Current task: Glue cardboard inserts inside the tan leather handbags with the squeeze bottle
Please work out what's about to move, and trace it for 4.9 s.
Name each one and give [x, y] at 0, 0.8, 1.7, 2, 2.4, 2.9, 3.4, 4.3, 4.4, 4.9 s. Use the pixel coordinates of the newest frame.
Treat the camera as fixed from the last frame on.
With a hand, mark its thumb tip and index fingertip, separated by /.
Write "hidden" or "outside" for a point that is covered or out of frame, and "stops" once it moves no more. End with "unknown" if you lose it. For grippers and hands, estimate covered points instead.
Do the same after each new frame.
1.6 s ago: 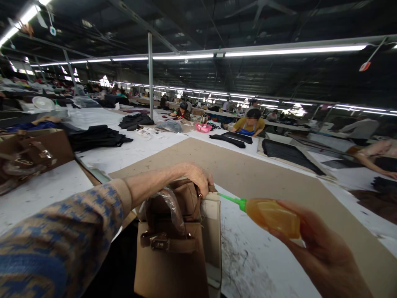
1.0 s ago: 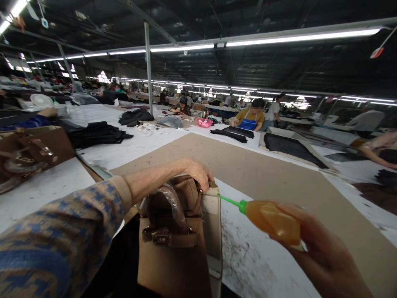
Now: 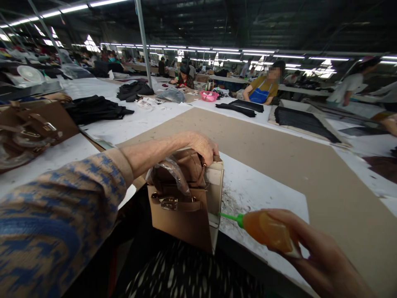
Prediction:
tan leather handbag: [185, 203] [190, 166] [178, 181] [177, 183] [177, 185] [175, 188] [174, 189] stops
glue squeeze bottle with green nozzle: [268, 230] [273, 199] [238, 179] [237, 182] [238, 185] [237, 187] [238, 193] [233, 214] [234, 216] [239, 219]
left hand: [206, 164]/[211, 169] [215, 135]/[219, 142] [202, 171]/[205, 168] [201, 173]/[203, 170] [200, 174]/[204, 171] [197, 178]/[203, 173] [194, 182]/[202, 174] [196, 179]/[202, 175] stops
right hand: [276, 240]/[266, 217] [276, 204]/[278, 188] [238, 182]/[242, 173] [238, 183]/[242, 176] [240, 185]/[242, 178] [239, 187]/[241, 181] [242, 190]/[241, 187] [238, 213]/[235, 205] [238, 215]/[236, 207] [244, 216]/[237, 210]

